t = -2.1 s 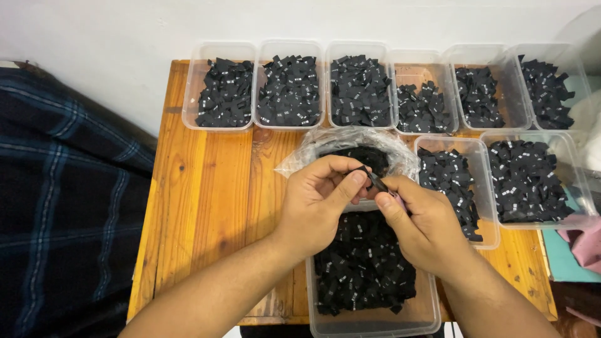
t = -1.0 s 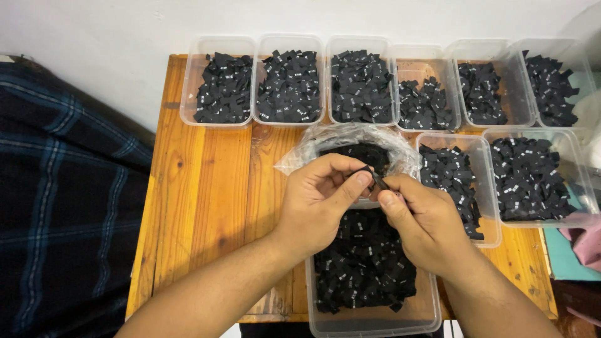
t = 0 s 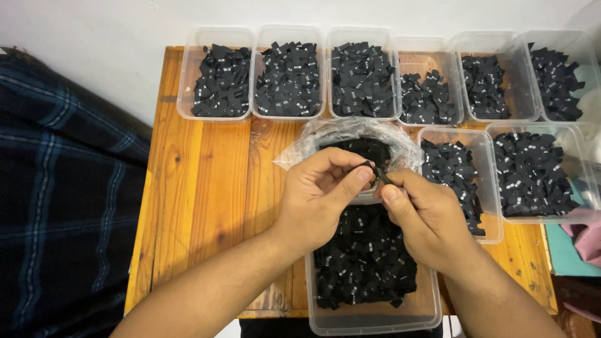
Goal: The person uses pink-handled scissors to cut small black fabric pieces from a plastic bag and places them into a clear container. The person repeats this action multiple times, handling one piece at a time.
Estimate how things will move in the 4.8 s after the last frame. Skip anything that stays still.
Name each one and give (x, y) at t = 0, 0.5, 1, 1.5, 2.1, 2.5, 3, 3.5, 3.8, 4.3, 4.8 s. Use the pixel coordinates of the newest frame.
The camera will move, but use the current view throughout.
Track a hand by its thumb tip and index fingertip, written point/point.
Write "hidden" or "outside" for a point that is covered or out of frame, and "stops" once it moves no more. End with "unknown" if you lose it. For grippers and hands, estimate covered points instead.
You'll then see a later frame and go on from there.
left hand: (367, 168)/(367, 163) (371, 169)/(371, 162) (372, 172)/(372, 165) (368, 170)/(370, 161) (367, 170)/(368, 164) (372, 175)/(373, 170) (376, 179)/(376, 169) (370, 175)/(372, 169) stops

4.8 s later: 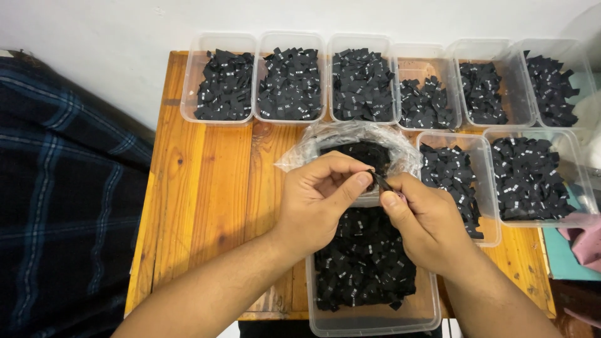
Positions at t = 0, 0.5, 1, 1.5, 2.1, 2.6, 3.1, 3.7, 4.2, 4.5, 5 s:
pink-handled thread scissors: (389, 189) (389, 189) (389, 189) (389, 189) (389, 190) (388, 190) (387, 191) (388, 192) (387, 191) (378, 187) (370, 183)
left hand: (369, 175)/(370, 169) (370, 179)/(372, 172) (372, 179)/(373, 173) (369, 177)/(371, 173) (371, 181)/(373, 174) (370, 181)/(371, 175) (370, 181)/(370, 177) (369, 182)/(371, 176) (369, 181)/(372, 177) (359, 177)/(363, 174) (353, 174)/(357, 177)
right hand: (390, 187)/(379, 204) (389, 188)/(378, 202) (389, 190)/(378, 204) (389, 188)/(379, 204) (390, 190)/(379, 204) (390, 192)/(380, 207) (388, 193)/(377, 207) (388, 194)/(380, 209) (387, 191)/(379, 208) (383, 188)/(369, 207) (377, 183)/(364, 208)

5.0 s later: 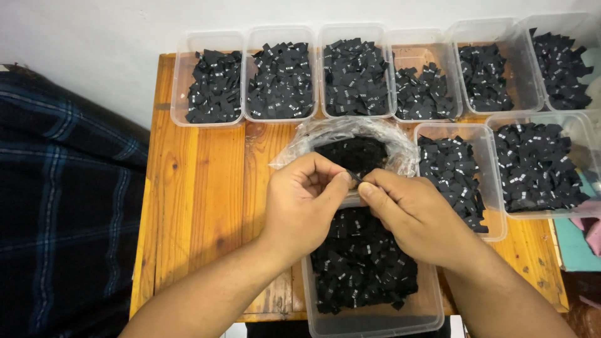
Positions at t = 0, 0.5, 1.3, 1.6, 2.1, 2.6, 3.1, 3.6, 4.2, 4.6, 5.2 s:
pink-handled thread scissors: (362, 181) (418, 182) (405, 184) (404, 186) (413, 184) (386, 179) (382, 187) stops
small black fabric label: (349, 174) (359, 170) (372, 183) (374, 190) (374, 187) (359, 170) (358, 173) (360, 176) (362, 178) stops
left hand: (343, 174)/(347, 177) (353, 167)/(356, 162) (366, 184)/(367, 176) (371, 190)/(374, 183) (368, 188)/(374, 181) (354, 171)/(358, 162) (358, 173)/(359, 170) (360, 180)/(363, 178) (362, 182)/(365, 182) stops
right hand: (368, 181)/(357, 208) (406, 191)/(387, 184) (379, 191)/(381, 182) (380, 195)/(381, 188) (386, 189)/(384, 182) (387, 182)/(367, 183) (377, 186)/(364, 191) (376, 190)/(367, 194) (378, 192)/(367, 194) (378, 190)/(367, 196) (378, 192)/(368, 199)

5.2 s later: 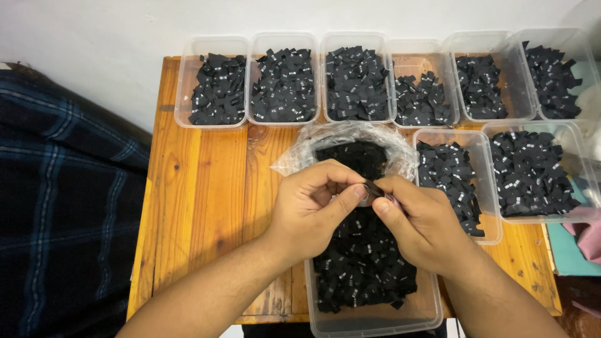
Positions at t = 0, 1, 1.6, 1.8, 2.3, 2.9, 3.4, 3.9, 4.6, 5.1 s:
pink-handled thread scissors: (385, 194) (385, 195) (385, 195) (385, 195) (386, 197) (386, 197) (377, 193) (378, 187) (382, 183) (438, 168)
small black fabric label: (364, 184) (364, 183) (364, 184) (365, 186) (365, 187) (364, 187) (360, 184) (359, 180) (344, 158) (330, 138)
left hand: (362, 187)/(366, 186) (362, 187)/(366, 187) (363, 186)/(365, 186) (363, 187)/(365, 189) (363, 190)/(366, 189) (363, 191)/(366, 190) (359, 189)/(360, 190) (357, 184)/(358, 186) (339, 168)/(345, 146) (320, 153)/(312, 131)
right hand: (380, 195)/(370, 202) (379, 195)/(370, 201) (379, 195)/(370, 200) (380, 196)/(370, 199) (381, 196)/(373, 201) (381, 195)/(372, 202) (376, 195)/(366, 206) (377, 188)/(367, 202) (378, 190)/(370, 158) (435, 176)/(431, 137)

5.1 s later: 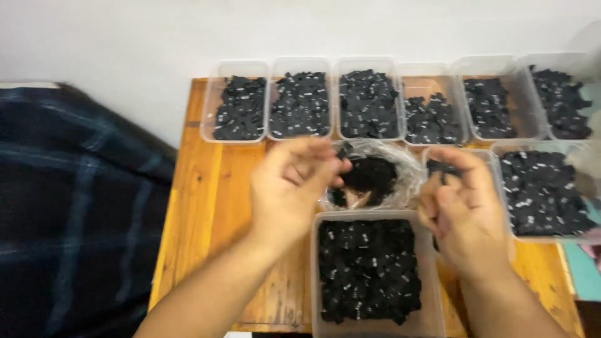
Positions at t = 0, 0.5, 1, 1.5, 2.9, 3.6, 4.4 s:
pink-handled thread scissors: (445, 182) (444, 185) (462, 185) (465, 186) (433, 211) (411, 203) (406, 212)
small black fabric label: hidden hidden hidden hidden (389, 213) (382, 186) (388, 195)
left hand: (335, 166)/(327, 146) (233, 121)/(235, 112) (338, 239)/(341, 242) (344, 240)/(342, 239) (388, 216)/(395, 213) (378, 193)/(381, 185) (383, 200)/(387, 198)
right hand: (443, 189)/(438, 154) (418, 190)/(419, 164) (444, 178)/(419, 166) (444, 180)/(421, 169) (396, 215)/(394, 215) (418, 208)/(385, 212) (408, 218)/(398, 230)

